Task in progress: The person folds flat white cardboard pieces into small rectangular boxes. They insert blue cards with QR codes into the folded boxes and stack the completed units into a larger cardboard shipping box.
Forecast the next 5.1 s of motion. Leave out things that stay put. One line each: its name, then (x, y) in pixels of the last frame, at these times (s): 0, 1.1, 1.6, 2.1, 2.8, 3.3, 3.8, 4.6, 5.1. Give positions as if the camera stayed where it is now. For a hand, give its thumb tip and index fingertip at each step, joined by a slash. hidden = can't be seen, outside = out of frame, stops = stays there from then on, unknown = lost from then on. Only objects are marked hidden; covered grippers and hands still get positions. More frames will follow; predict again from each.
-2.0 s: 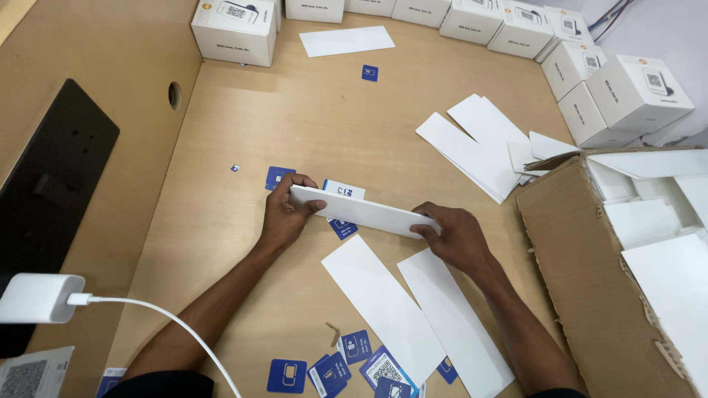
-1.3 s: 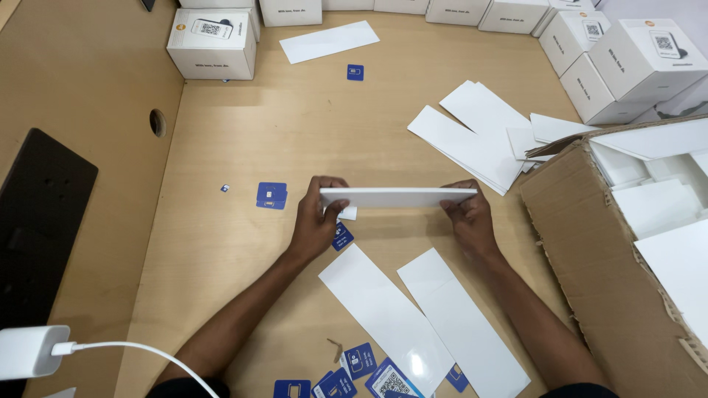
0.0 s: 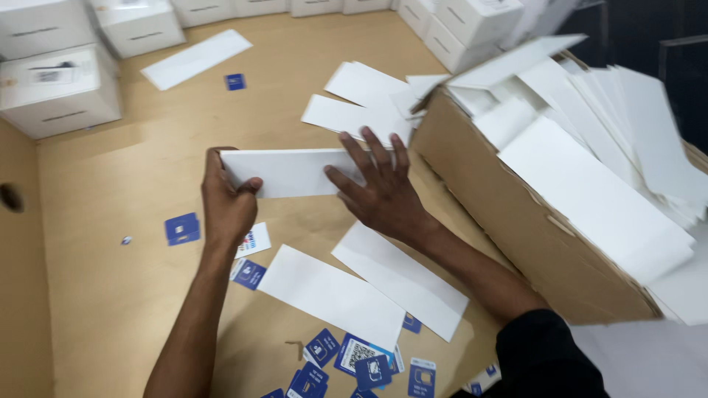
stack of white cardboard strips: (304, 172) (646, 132) (594, 142) stops
white cardboard strip: (332, 296) (332, 296) (332, 296) (332, 296) (324, 262) (309, 261) (302, 237) (311, 205) (308, 205)
white cardboard strip: (400, 279) (400, 279) (400, 279) (400, 279) (368, 240) (355, 250) (353, 233) hidden hidden
left hand: (253, 181)/(239, 160) (320, 144)/(318, 128) (315, 149)/(320, 140) (318, 283)/(335, 230) (325, 283)/(312, 252) (324, 280)/(293, 234) (310, 271)/(254, 222) (264, 221)/(250, 216) (271, 219)/(257, 213)
right hand: (345, 191)/(331, 170) (636, 205)/(651, 165) unknown

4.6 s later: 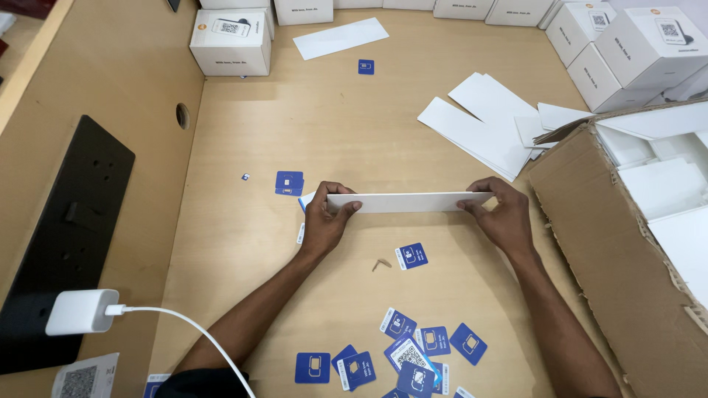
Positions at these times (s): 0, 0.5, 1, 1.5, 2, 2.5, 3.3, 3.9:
white cardboard strip: (409, 202) (409, 202) (548, 204) outside outside stops
bunch of white cardboard strips: (471, 138) (471, 138) (471, 138) (471, 138) (471, 138) (464, 130) (429, 170) (429, 167)
left hand: (360, 203)/(349, 194) (364, 203)/(355, 194) (462, 192)/(452, 153) (413, 213)/(418, 192) (399, 209)/(399, 184) (401, 201)/(392, 175) (396, 205)/(399, 186) (401, 203)/(402, 184)
right hand: (459, 205)/(472, 188) (458, 210)/(471, 181) (539, 247)/(548, 204) outside (690, 245)/outside (452, 165)/(480, 148) (436, 201)/(464, 154) (434, 197)/(444, 159)

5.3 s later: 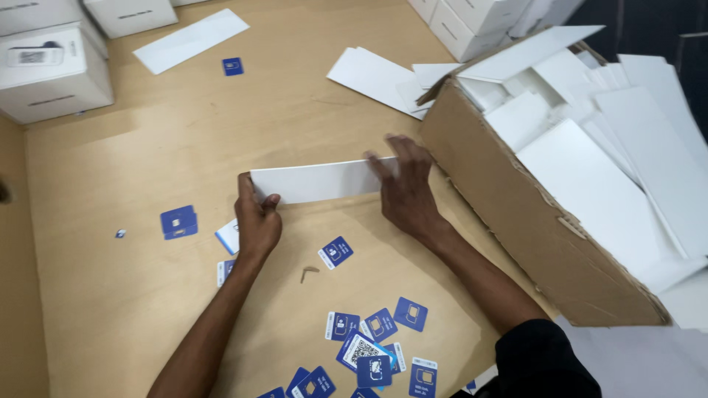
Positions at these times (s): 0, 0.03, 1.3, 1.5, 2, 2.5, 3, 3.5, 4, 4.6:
bunch of white cardboard strips: (326, 180) (323, 183) (627, 153) (627, 153) hidden hidden hidden hidden hidden hidden
bunch of white cardboard strips: (376, 77) (376, 77) (376, 77) (376, 77) (365, 77) (312, 146) (324, 155) (319, 187) (290, 182) (270, 179)
left hand: (270, 197)/(261, 179) (272, 198)/(263, 179) (329, 241)/(327, 209) (335, 245)/(329, 207) (336, 240)/(327, 208) (309, 210)/(305, 188) (308, 199)/(303, 178) (313, 208)/(297, 186) (273, 195)/(213, 163) (232, 196)/(212, 179)
right hand: (384, 182)/(369, 157) (381, 188)/(361, 167) (536, 149)/(542, 121) (392, 153)/(392, 128) (342, 103)/(364, 76) (313, 164)/(317, 147) (355, 171)/(349, 124) (355, 214)/(326, 156) (318, 207)/(307, 164) (285, 177)/(273, 160)

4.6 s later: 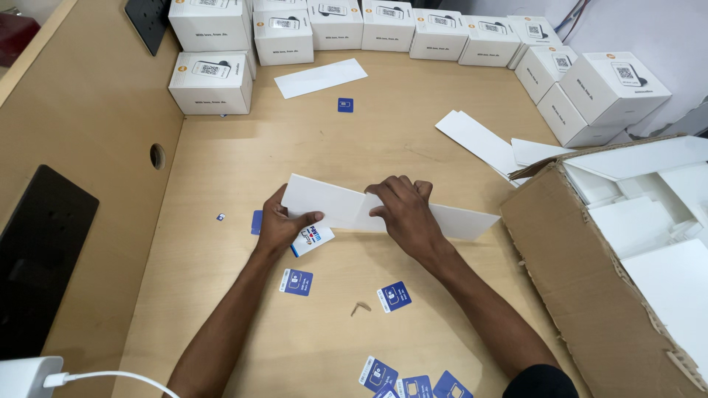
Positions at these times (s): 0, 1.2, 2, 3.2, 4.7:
bunch of white cardboard strips: (360, 209) (386, 215) (393, 223) outside hidden
left hand: (322, 214)/(311, 195) (350, 220)/(339, 206) (356, 224)/(343, 212) (359, 235)/(359, 220) (356, 228)/(355, 220)
right hand: (373, 211)/(368, 194) (425, 221)/(447, 192) (430, 228)/(465, 190) outside (419, 191)/(427, 173)

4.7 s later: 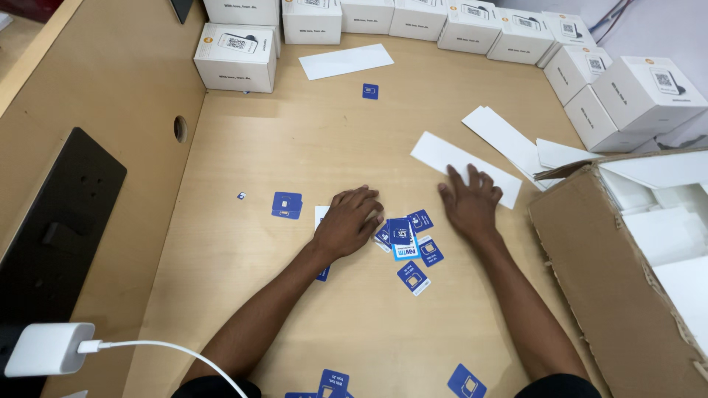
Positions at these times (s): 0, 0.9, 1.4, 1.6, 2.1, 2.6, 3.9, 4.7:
white cardboard strip: (465, 168) (425, 222) (416, 244) (414, 248) (409, 233) (422, 221) outside outside
white Paytm UPI card: (321, 217) (321, 217) (321, 217) (321, 217) hidden hidden (349, 277) (353, 270)
Paytm QR code card: (405, 245) (405, 245) (405, 245) (405, 245) (405, 245) (405, 245) (409, 320) (406, 269)
blue SIM card holder: (287, 205) (287, 205) (287, 205) (287, 205) (287, 205) (287, 205) (332, 242) (359, 234)
bunch of blue SIM card holders: (412, 241) (412, 241) (412, 241) (412, 241) (412, 241) (412, 241) (441, 315) (414, 277)
left hand: (380, 220)/(378, 211) (384, 221)/(381, 210) (390, 246)/(374, 236) (387, 247)/(371, 242) (368, 228)/(361, 204) (366, 214)/(361, 210) (368, 317)/(358, 265) (360, 281)/(374, 249)
right hand: (443, 187)/(452, 169) (464, 178)/(479, 166) (406, 264)/(419, 221) (407, 270)/(415, 225) (415, 237)/(419, 207) (452, 224)/(449, 207) (398, 351)/(413, 288) (371, 288)/(375, 235)

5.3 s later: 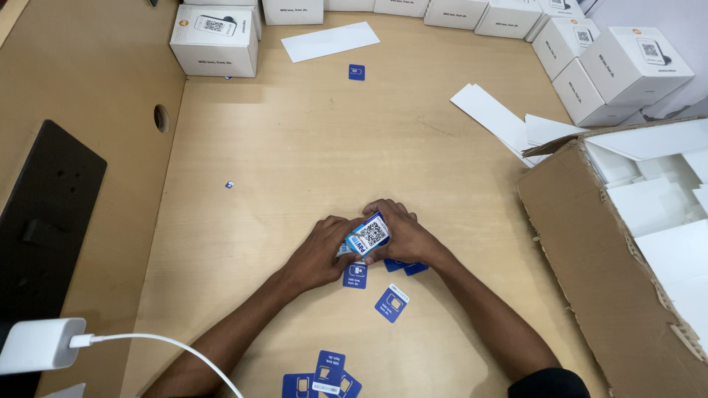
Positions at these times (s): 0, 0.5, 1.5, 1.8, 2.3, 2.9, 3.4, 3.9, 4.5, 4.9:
white Paytm UPI card: hidden hidden (346, 240) (345, 250) (361, 249) (365, 255) (372, 232) hidden hidden hidden
Paytm QR code card: (368, 234) (362, 252) (359, 241) (363, 250) (387, 251) (373, 262) (379, 239) (397, 239) (382, 249) (374, 252)
bunch of blue SIM card holders: (405, 265) (387, 275) (387, 275) (387, 275) (387, 275) (387, 275) (387, 275) (384, 267) (387, 279) (379, 272)
left hand: (358, 263)/(363, 221) (362, 279)/(359, 219) (361, 258)/(357, 220) (354, 281)/(358, 224) (352, 281)/(345, 226) (359, 282)/(358, 238) (356, 271)/(348, 238) (381, 289)/(368, 230) (377, 265)/(378, 237) (361, 246)/(367, 238)
right hand: (367, 269)/(367, 212) (373, 276)/(360, 218) (355, 272)/(362, 222) (361, 272)/(363, 232) (381, 261)/(383, 245) (373, 279)/(372, 244) (386, 245)/(388, 229) (410, 282)/(405, 221) (396, 265)/(394, 237) (399, 282)/(383, 232)

